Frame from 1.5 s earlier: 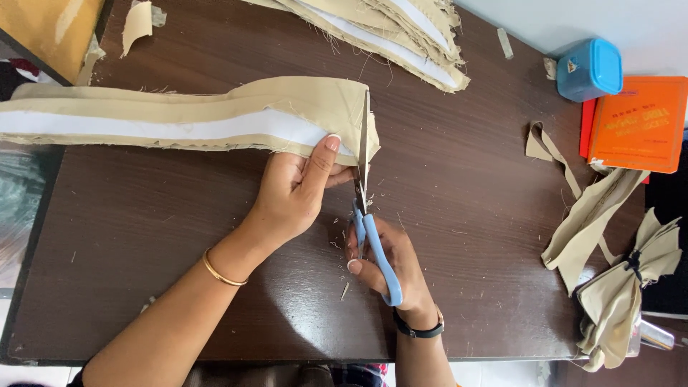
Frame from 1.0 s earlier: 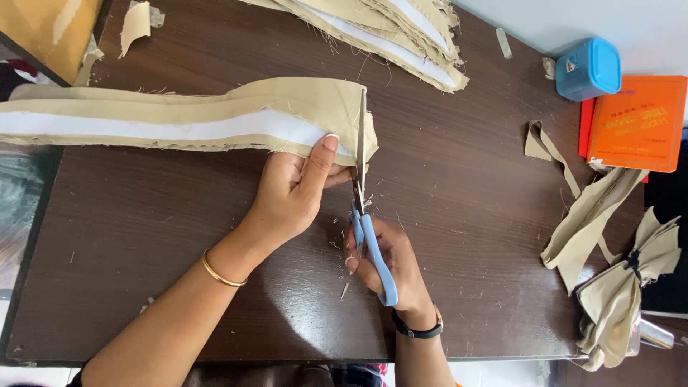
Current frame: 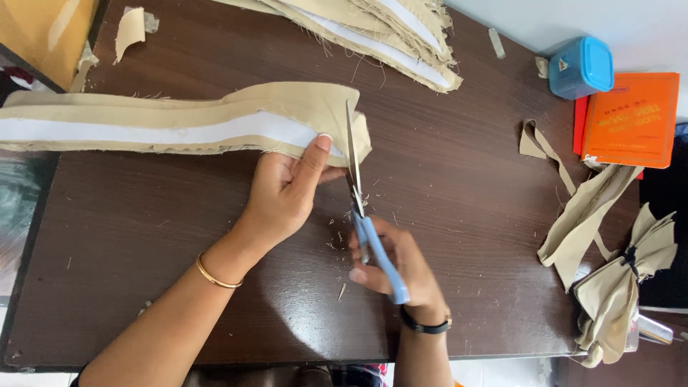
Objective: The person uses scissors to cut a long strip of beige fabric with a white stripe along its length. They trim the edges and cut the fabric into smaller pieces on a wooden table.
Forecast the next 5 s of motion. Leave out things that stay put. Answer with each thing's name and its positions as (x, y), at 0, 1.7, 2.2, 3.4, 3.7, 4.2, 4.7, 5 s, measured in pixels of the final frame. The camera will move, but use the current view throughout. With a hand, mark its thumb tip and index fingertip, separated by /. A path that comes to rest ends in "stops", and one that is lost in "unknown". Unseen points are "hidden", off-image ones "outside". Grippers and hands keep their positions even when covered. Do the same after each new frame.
blue-handled scissors: (357, 202) (552, 179) (560, 180) (501, 175) (497, 184) (402, 185) (410, 180) (345, 208)
beige fabric strip with white stripe: (170, 125) (308, 167) (346, 176) (394, 241) (353, 125) (338, 76) (325, 57) (301, 43)
right hand: (351, 274)/(352, 245) (466, 191)/(487, 193) (486, 195)/(510, 202) (443, 189)/(464, 195) (423, 207)/(444, 204) (348, 235)/(371, 223) (356, 237)/(369, 218) (339, 300)/(323, 251)

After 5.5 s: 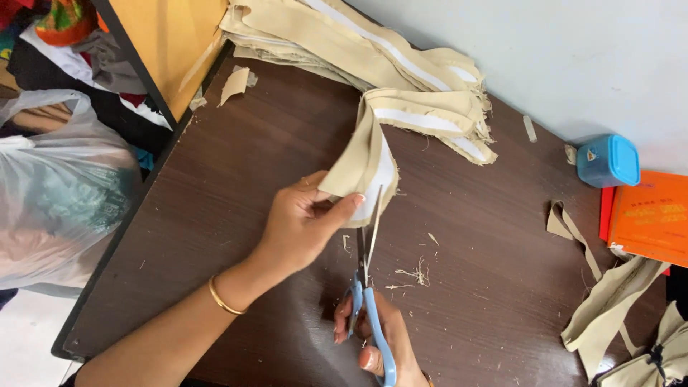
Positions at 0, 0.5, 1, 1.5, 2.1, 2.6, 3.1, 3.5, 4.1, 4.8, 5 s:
left hand: (358, 200)/(364, 192) (364, 212)/(361, 218) (364, 211)/(361, 220) (366, 213)/(368, 207) (366, 214)/(363, 222) (362, 208)/(365, 199) (363, 207)/(365, 197) (362, 208)/(365, 196) (365, 212)/(367, 205) stops
right hand: (369, 360)/(343, 317) (361, 353)/(342, 310) (353, 348)/(349, 314) (356, 350)/(352, 311) (345, 335)/(350, 314) (337, 327)/(350, 318) (338, 324)/(350, 319) (338, 325)/(349, 316) (341, 329)/(350, 316) (362, 347)/(351, 317) (358, 347)/(352, 314)

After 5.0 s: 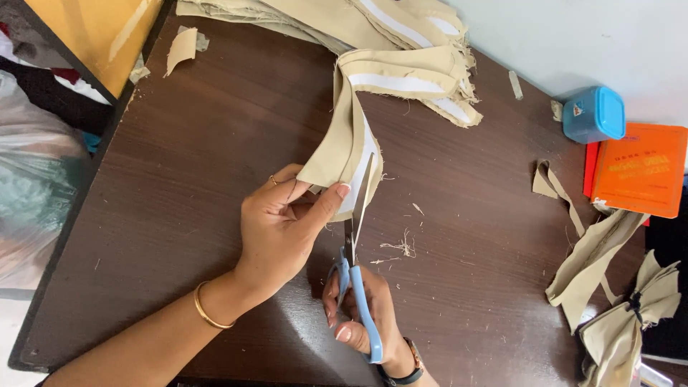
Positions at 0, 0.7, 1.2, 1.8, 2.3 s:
blue-handled scissors: (350, 249) (350, 249) (352, 249) (449, 237) (504, 240)
beige fabric strip with white stripe: (345, 73) (345, 76) (346, 77) (347, 66) (380, 100)
left hand: (342, 190)/(342, 185) (342, 192)/(343, 177) (345, 195)/(346, 184) (300, 152)/(285, 168) (341, 242)/(381, 216)
right hand: (340, 334)/(334, 296) (335, 328)/(337, 299) (347, 337)/(337, 296) (431, 288)/(446, 268) (466, 267)/(503, 276)

